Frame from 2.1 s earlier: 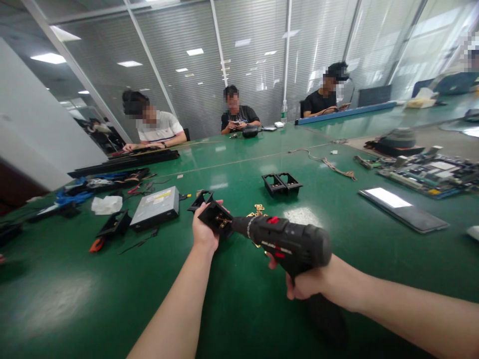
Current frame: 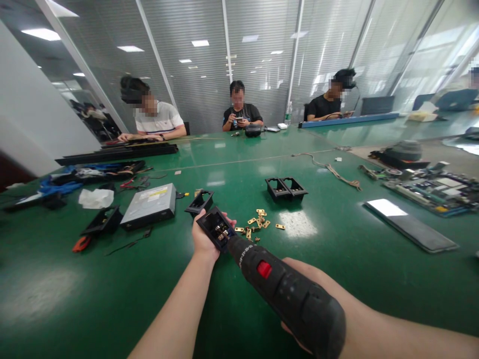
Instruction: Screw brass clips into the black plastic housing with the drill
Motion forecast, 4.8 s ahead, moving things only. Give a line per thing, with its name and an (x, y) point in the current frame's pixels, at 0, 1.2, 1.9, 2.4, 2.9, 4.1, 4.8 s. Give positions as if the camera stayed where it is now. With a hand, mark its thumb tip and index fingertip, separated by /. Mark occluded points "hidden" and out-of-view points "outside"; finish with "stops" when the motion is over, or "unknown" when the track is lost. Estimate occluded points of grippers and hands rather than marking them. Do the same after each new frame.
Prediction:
black cordless drill with red switch: (284, 291) (282, 277) (281, 275) (279, 273) (280, 276) (295, 297) (298, 297)
left hand: (204, 211)/(221, 214) (204, 211)/(221, 214) (204, 211)/(221, 214) (205, 211)/(220, 214) (201, 214)/(212, 214) stops
right hand: (286, 341)/(271, 295) (291, 333)/(270, 284) (290, 324)/(270, 275) (296, 335)/(281, 308) (294, 342)/(283, 309) (290, 324)/(275, 300) outside/(276, 295)

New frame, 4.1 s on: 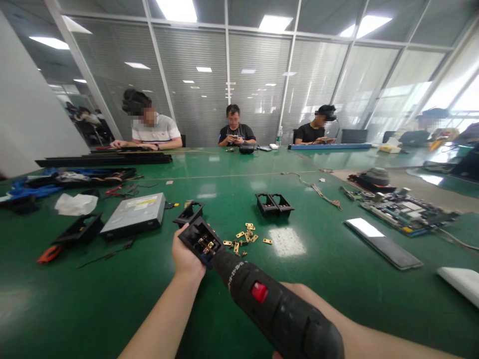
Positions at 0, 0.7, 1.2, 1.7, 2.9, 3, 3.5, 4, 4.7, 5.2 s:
black cordless drill with red switch: (278, 312) (282, 313) (285, 313) hidden (274, 304) (274, 304) (271, 313) stops
left hand: (188, 227)/(201, 224) (189, 226)/(202, 226) (191, 224)/(206, 224) (192, 223)/(206, 224) (196, 223)/(212, 227) stops
right hand: (273, 341)/(259, 317) outside/(260, 312) outside/(265, 306) unknown

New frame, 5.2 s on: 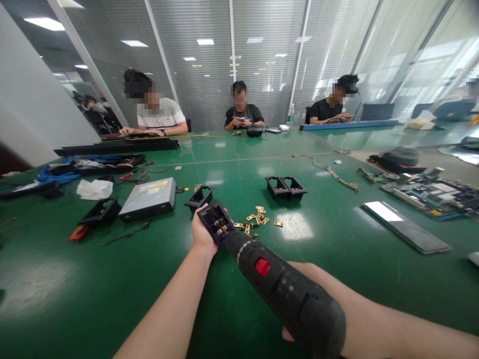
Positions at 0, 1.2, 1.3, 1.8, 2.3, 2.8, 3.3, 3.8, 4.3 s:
right hand: outside/(263, 295) (287, 348)/(266, 303) (288, 348)/(268, 306) (291, 351)/(266, 301) (288, 344)/(271, 308) (291, 345)/(268, 304) (291, 344)/(270, 304) (293, 345)/(275, 310) (291, 344)/(276, 311)

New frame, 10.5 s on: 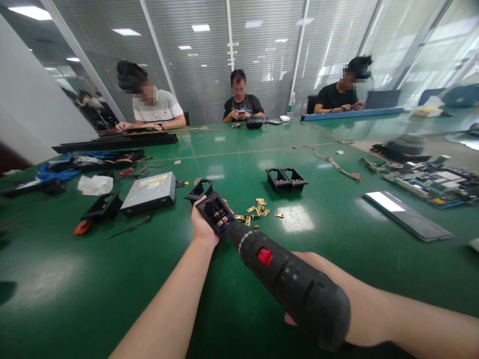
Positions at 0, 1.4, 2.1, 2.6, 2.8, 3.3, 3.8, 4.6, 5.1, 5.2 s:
black plastic housing with brass clips: (216, 214) (215, 214) (215, 214) (215, 214) (215, 215) (226, 221) stops
left hand: (205, 198)/(222, 200) (204, 198)/(220, 201) (204, 198)/(222, 202) (204, 198)/(221, 201) (209, 197)/(224, 202) (223, 202)/(235, 208) (219, 203)/(233, 204) stops
right hand: (293, 325)/(277, 300) (292, 329)/(277, 299) (292, 326)/(276, 298) (288, 327)/(273, 295) (289, 330)/(271, 296) (289, 353)/(261, 290) outside/(279, 316) (293, 358)/(279, 319) (293, 353)/(277, 318) (294, 356)/(285, 323)

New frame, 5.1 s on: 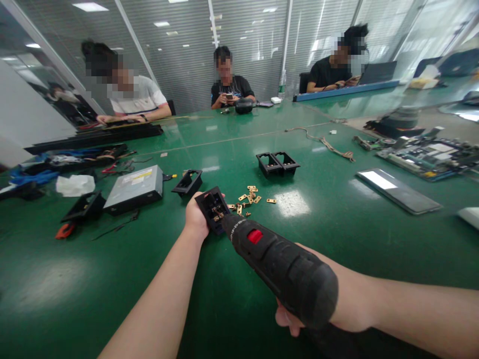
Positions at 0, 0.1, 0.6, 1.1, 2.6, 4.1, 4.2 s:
right hand: (280, 340)/(266, 305) (281, 343)/(273, 309) (282, 348)/(275, 311) (278, 319)/(267, 298) outside/(276, 313) (284, 339)/(269, 300) (286, 347)/(269, 302)

